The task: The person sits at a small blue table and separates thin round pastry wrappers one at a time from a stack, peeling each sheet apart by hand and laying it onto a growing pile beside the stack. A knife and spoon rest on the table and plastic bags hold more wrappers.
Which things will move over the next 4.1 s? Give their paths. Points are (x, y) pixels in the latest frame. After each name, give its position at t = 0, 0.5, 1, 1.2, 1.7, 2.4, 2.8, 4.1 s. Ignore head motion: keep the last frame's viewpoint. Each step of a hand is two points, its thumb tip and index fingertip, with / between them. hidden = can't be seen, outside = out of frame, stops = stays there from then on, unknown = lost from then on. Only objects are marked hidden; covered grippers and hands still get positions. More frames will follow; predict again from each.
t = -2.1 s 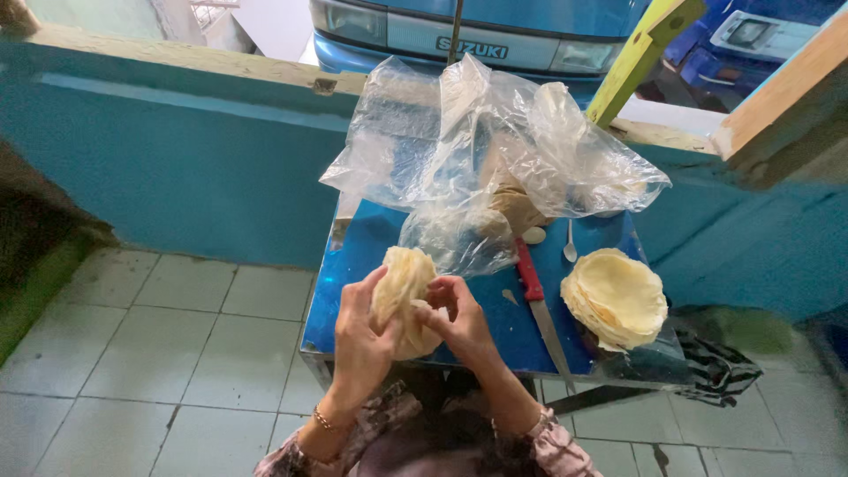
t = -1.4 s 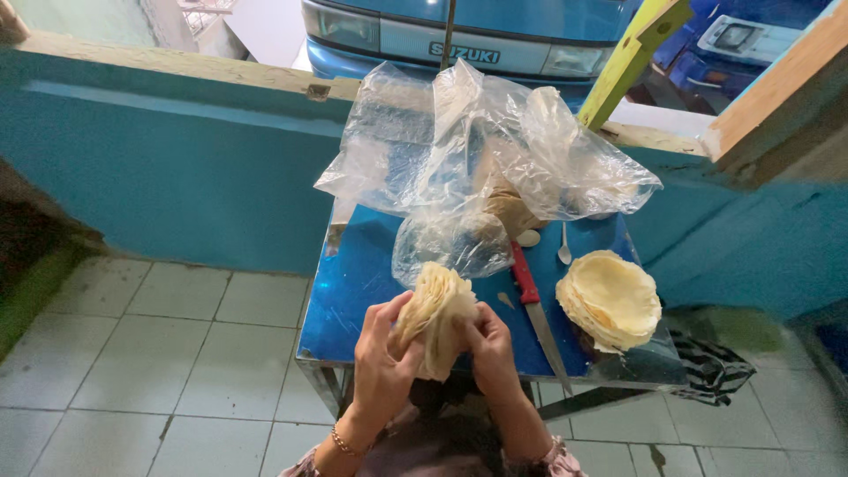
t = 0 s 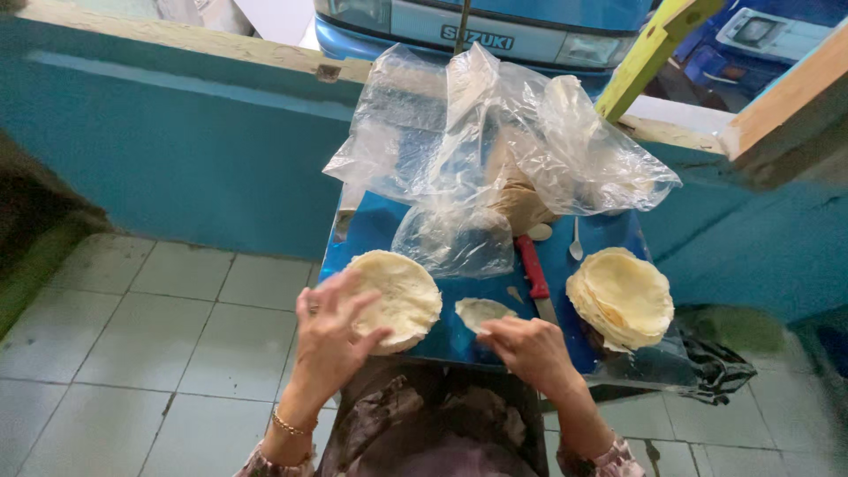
thin round pastry wrapper: (485, 315) (504, 311) (625, 292) stops
thin round pastry wrapper: hidden hidden (386, 278) (385, 280) (388, 281) (394, 277) (409, 263) (460, 228)
left hand: (388, 331)/(375, 295) (396, 328)/(394, 329) (387, 334)/(378, 327) (384, 324)/(381, 320) (384, 320)/(363, 290) (384, 329)/(345, 266) (376, 339)/(365, 275) (389, 297)/(361, 249)
right hand: (482, 339)/(485, 328) (515, 304)/(513, 295) (398, 288)/(401, 280) (401, 273)/(404, 267) (392, 312)/(403, 308) (415, 273)/(413, 276) (431, 249)/(428, 253) (467, 221)/(467, 205)

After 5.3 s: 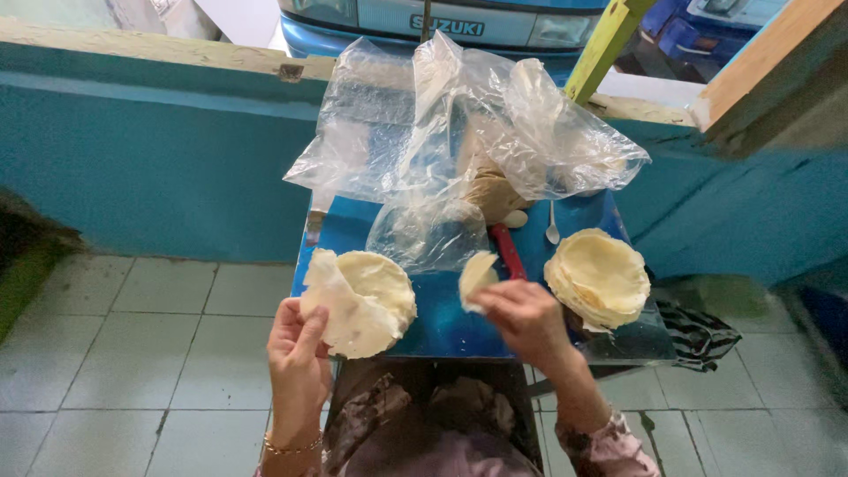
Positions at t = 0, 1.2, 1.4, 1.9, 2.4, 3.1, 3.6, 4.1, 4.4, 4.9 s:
thin round pastry wrapper: (344, 311) (445, 247) (470, 289) (454, 308) hidden hidden hidden hidden hidden hidden
thin round pastry wrapper: (477, 280) (467, 324) (526, 356) (496, 278) (462, 307) stops
thin round pastry wrapper: hidden hidden hidden hidden hidden (367, 289) (365, 280) (429, 246) (383, 284) (402, 293)
left hand: (319, 311)/(316, 306) (447, 282)/(450, 273) (470, 330)/(474, 322) (456, 370)/(465, 345) (445, 373)/(453, 348) (367, 337)/(335, 302) (357, 296)/(344, 282) (370, 302)/(355, 277) (359, 298)/(366, 299) (386, 318)/(385, 312)
right hand: (486, 313)/(478, 299) (471, 360)/(470, 346) (561, 342)/(556, 344) (515, 316)/(504, 304) (469, 358)/(465, 332) (384, 312)/(390, 307) (373, 293)/(377, 286) (425, 239)/(424, 241) (385, 323)/(386, 307) (395, 333)/(397, 320)

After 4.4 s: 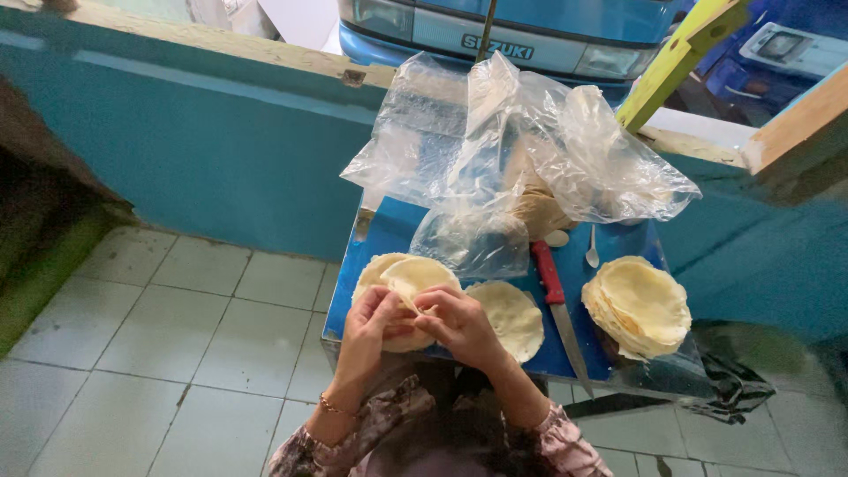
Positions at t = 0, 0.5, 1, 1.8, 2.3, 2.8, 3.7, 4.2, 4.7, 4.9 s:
thin round pastry wrapper: (419, 285) (436, 296) (443, 329) (463, 335) (479, 339) (481, 335) (488, 343) (494, 340) (499, 346) (503, 347)
left hand: (394, 296)/(400, 298) (418, 319)/(417, 312) (436, 339)/(423, 330) (466, 353)/(463, 351) (465, 355)/(461, 341) (456, 337)/(456, 335) (470, 349)/(462, 322) (471, 333)/(472, 327) (449, 335)/(451, 341) (420, 326)/(423, 330)
right hand: (417, 322)/(420, 308) (425, 334)/(428, 322) (441, 320)/(435, 325) (481, 344)/(479, 338) (497, 352)/(487, 341) (507, 356)/(497, 345) (499, 350)/(498, 340) (512, 347)/(505, 332) (516, 339)/(508, 344) (529, 334)/(518, 344)

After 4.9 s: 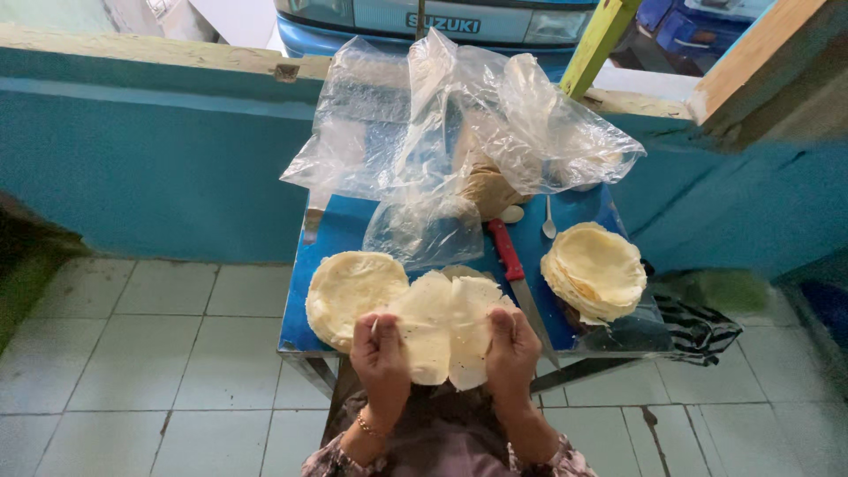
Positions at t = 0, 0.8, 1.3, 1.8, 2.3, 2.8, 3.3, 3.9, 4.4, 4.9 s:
thin round pastry wrapper: (474, 330) (460, 300) (457, 279) (457, 279) hidden hidden hidden hidden hidden hidden
thin round pastry wrapper: (420, 327) (313, 318) (443, 339) (474, 336) (457, 304) (454, 304) (435, 318) stops
left hand: (389, 322)/(392, 325) (296, 313)/(308, 316) (406, 314)/(412, 316) (431, 324)/(431, 310) (431, 282)/(423, 269) (468, 340)/(467, 302) (368, 335)/(368, 324) (378, 323)/(367, 306) (375, 339)/(378, 325) (367, 342)/(368, 329)
right hand: (498, 313)/(490, 325) (455, 338)/(452, 313) (458, 338)/(468, 306) (506, 318)/(500, 311) (479, 276)/(485, 271) (482, 286)/(491, 268) (395, 332)/(390, 321) (395, 308)/(400, 305) (404, 282)/(406, 284) (377, 301)/(378, 290)

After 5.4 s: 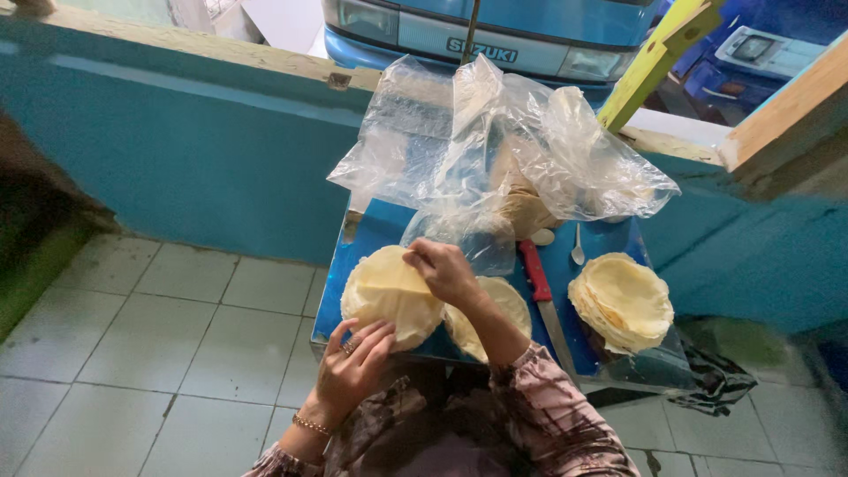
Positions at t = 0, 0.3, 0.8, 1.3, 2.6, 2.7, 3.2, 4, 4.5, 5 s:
thin round pastry wrapper: (394, 272) (393, 268) (412, 236) (496, 270) (501, 314) stops
thin round pastry wrapper: hidden hidden hidden hidden (388, 284) (384, 284) (410, 263) (483, 294) (529, 306) (552, 275)
thin round pastry wrapper: hidden hidden hidden hidden hidden hidden hidden (410, 313) (335, 332) (349, 339)
left hand: (385, 347)/(390, 335) (397, 343)/(395, 329) (419, 348)/(415, 302) (412, 349)/(407, 305) (388, 341)/(387, 324) (389, 328)/(387, 321) (405, 295)/(372, 245) (381, 297)/(391, 276) (318, 317)/(332, 299) (336, 318)/(352, 299)
right hand: (406, 256)/(411, 253) (403, 250)/(407, 249) (430, 211)/(433, 214) (502, 302)/(495, 290) (412, 320)/(414, 312) (416, 306)/(418, 302) (421, 251)/(423, 255) (483, 272)/(475, 273) (519, 294)/(504, 288) (546, 278)/(547, 271)

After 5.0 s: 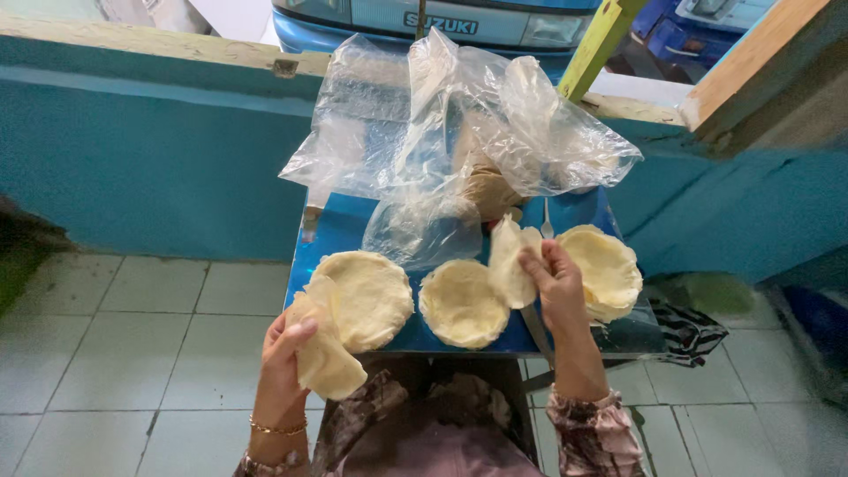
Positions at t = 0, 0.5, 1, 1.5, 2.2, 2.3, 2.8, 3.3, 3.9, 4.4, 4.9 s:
thin round pastry wrapper: (513, 261) (457, 302) (461, 307) (457, 287) (457, 287) (457, 287) hidden hidden hidden hidden hidden
thin round pastry wrapper: (325, 341) (322, 339) (330, 341) (356, 353) (472, 324) (475, 323) (460, 302) stops
left hand: (307, 321)/(323, 299) (306, 324)/(319, 302) (316, 322)/(330, 298) (350, 328)/(360, 308) (440, 298)/(453, 293) (444, 298)/(449, 291) (439, 278)/(440, 251) (478, 328)/(474, 283) (482, 327)/(477, 284) (397, 326)/(389, 314) (378, 317)/(377, 317)
right hand: (520, 257)/(521, 249) (470, 339)/(471, 320) (462, 315)/(460, 285) (442, 336)/(442, 279) (505, 298)/(495, 296) (507, 295)/(498, 295) (480, 285)/(487, 276) (492, 293)/(495, 270) (496, 293)/(499, 280) (425, 308)/(419, 295) (405, 302)/(406, 299)

